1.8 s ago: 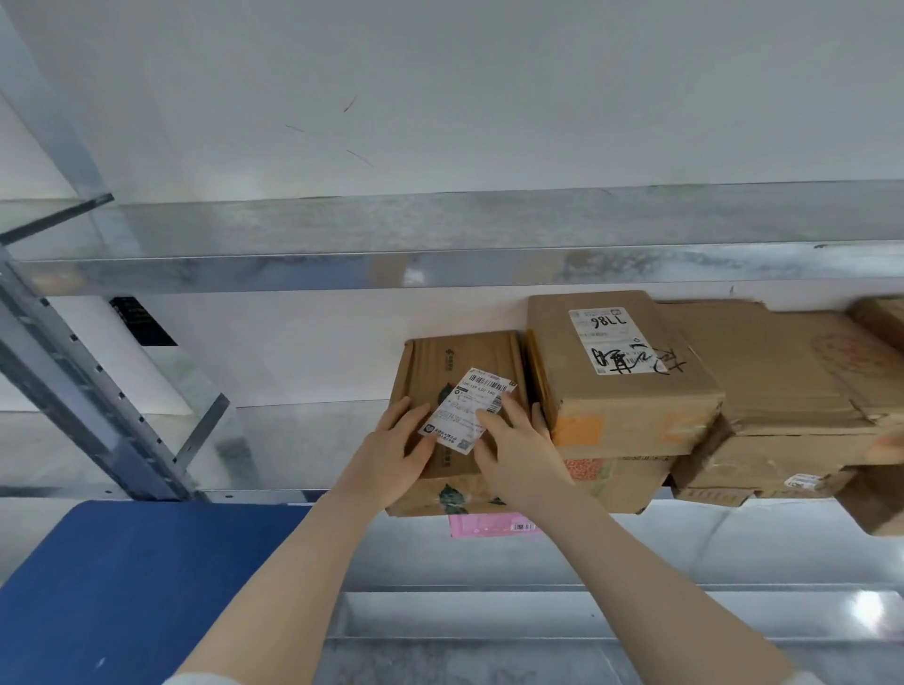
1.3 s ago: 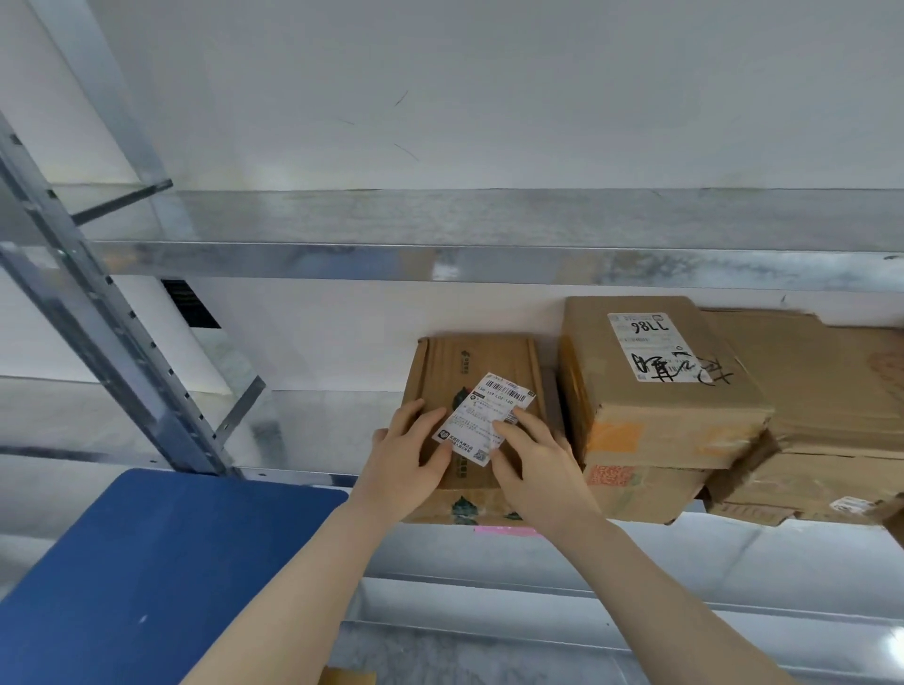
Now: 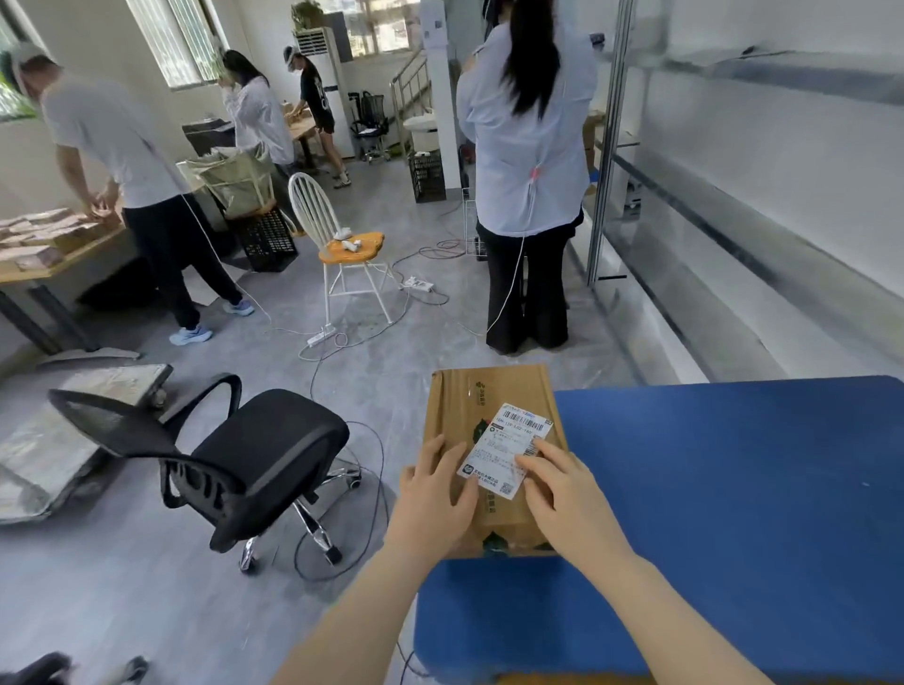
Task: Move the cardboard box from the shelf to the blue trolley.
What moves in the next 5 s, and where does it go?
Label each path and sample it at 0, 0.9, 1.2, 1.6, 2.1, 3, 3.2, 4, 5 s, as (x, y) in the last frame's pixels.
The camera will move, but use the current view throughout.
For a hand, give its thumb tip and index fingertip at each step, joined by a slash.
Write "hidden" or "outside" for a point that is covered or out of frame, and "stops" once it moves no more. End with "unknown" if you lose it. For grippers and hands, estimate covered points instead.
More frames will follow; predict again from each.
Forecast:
flat cardboard box with green leaf print and diagonal label: (492, 456) (495, 422) stops
cardboard box with orange tape and handwritten 7786 label: hidden hidden hidden hidden hidden hidden hidden outside (624, 409)
left hand: (475, 473)/(465, 439) (469, 438)/(467, 405) (695, 391)/(694, 347) outside unknown
right hand: (526, 478)/(516, 456) (553, 456)/(558, 409) (868, 537)/(890, 484) unknown

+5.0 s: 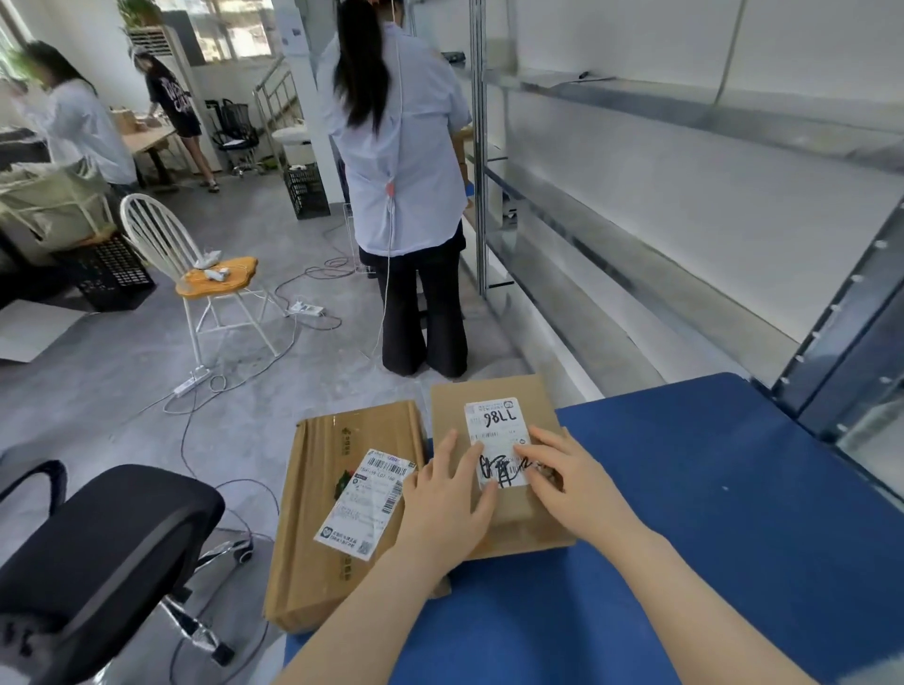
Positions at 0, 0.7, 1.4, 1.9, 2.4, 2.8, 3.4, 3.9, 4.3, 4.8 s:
plain creased cardboard box with small side sticker: hidden hidden hidden hidden hidden hidden hidden hidden outside (666, 432)
left hand: (492, 478)/(479, 437) (494, 487)/(482, 447) outside unknown
right hand: (527, 467)/(513, 445) (539, 465)/(529, 432) unknown

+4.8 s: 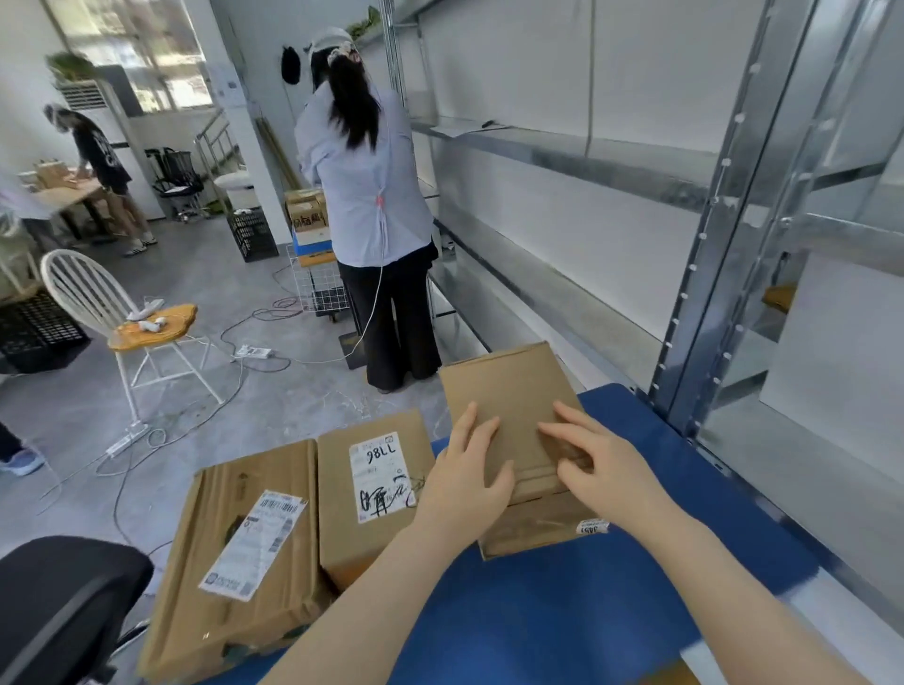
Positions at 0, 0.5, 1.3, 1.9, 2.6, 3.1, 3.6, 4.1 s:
plain creased cardboard box with small side sticker: (518, 445) (491, 455) (502, 454) stops
left hand: (512, 460)/(500, 415) (488, 476)/(480, 440) (734, 529)/(762, 492) unknown
right hand: (561, 461)/(536, 423) (535, 471)/(509, 437) (895, 616)/(859, 550) unknown

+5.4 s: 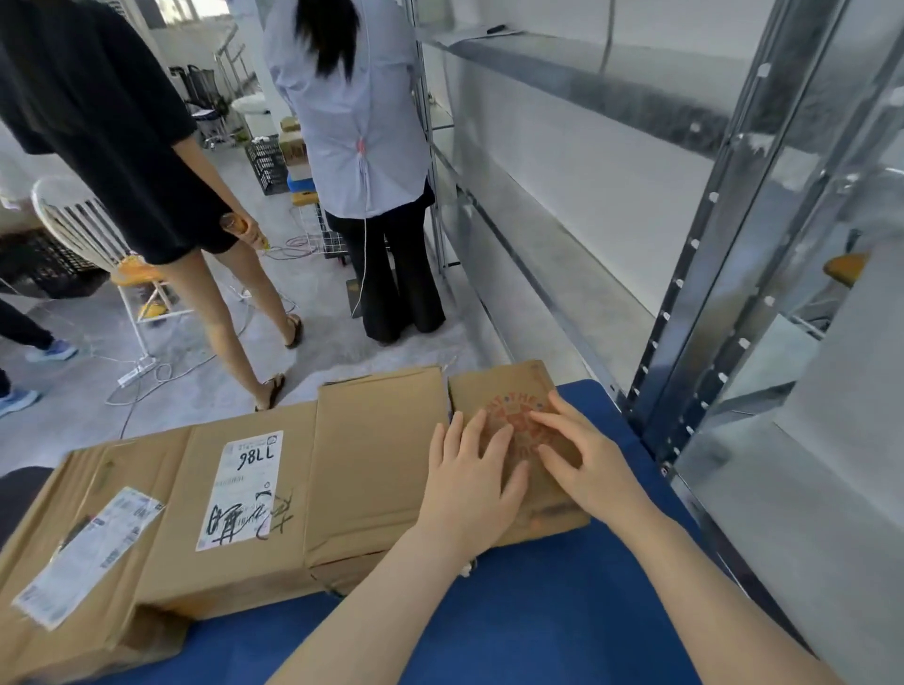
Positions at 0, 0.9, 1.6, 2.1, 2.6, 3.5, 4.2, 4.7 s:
narrow taped cardboard box with red lettering: hidden hidden hidden hidden hidden hidden (745, 452) (640, 392)
left hand: (520, 458)/(504, 415) outside unknown
right hand: (536, 448)/(525, 412) outside unknown

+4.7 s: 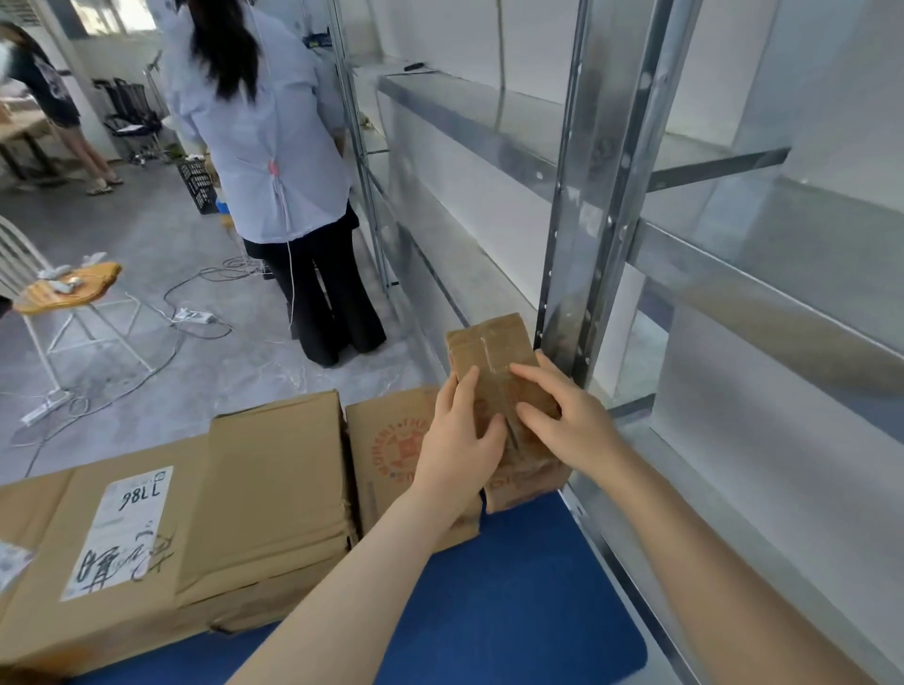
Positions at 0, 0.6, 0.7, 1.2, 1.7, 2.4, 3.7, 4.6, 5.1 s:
narrow taped cardboard box with red lettering: (506, 410) (496, 435) (495, 438) (487, 417) stops
left hand: (502, 411)/(476, 360) (493, 429)/(467, 388) (492, 429)/(466, 391) (526, 418)/(522, 376) outside unknown
right hand: (516, 403)/(507, 361) (500, 422)/(495, 386) (500, 421)/(495, 387) (572, 462)/(565, 422) outside unknown

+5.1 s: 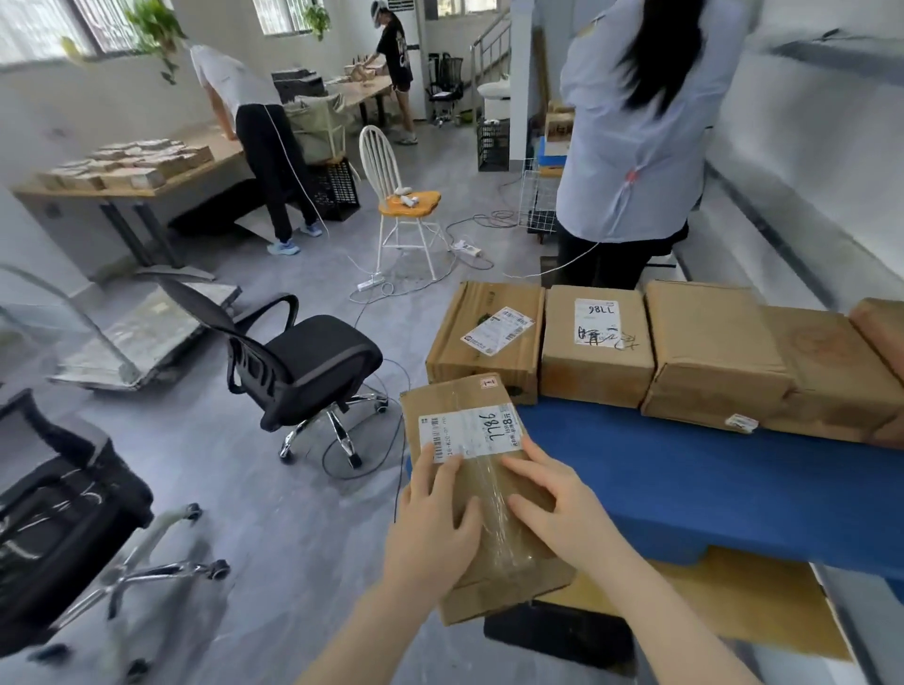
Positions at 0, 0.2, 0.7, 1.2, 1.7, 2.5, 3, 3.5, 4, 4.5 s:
long taped cardboard box with 7786 label: (484, 491) (491, 484) (501, 467) (492, 461) (498, 457) (499, 426) (497, 418) (534, 397) hidden hidden
left hand: (475, 495)/(460, 452) (488, 493)/(467, 454) (508, 477)/(477, 441) (472, 428)/(464, 393) (463, 437)/(445, 403) (463, 425)/(443, 395) (463, 420)/(444, 388) (738, 459)/(730, 413) unknown
right hand: (507, 495)/(496, 451) (513, 490)/(496, 450) (524, 471)/(501, 437) (528, 466)/(513, 434) (528, 480)/(529, 446) (550, 425)/(537, 403) (550, 420)/(537, 397) (839, 556)/(855, 518) unknown

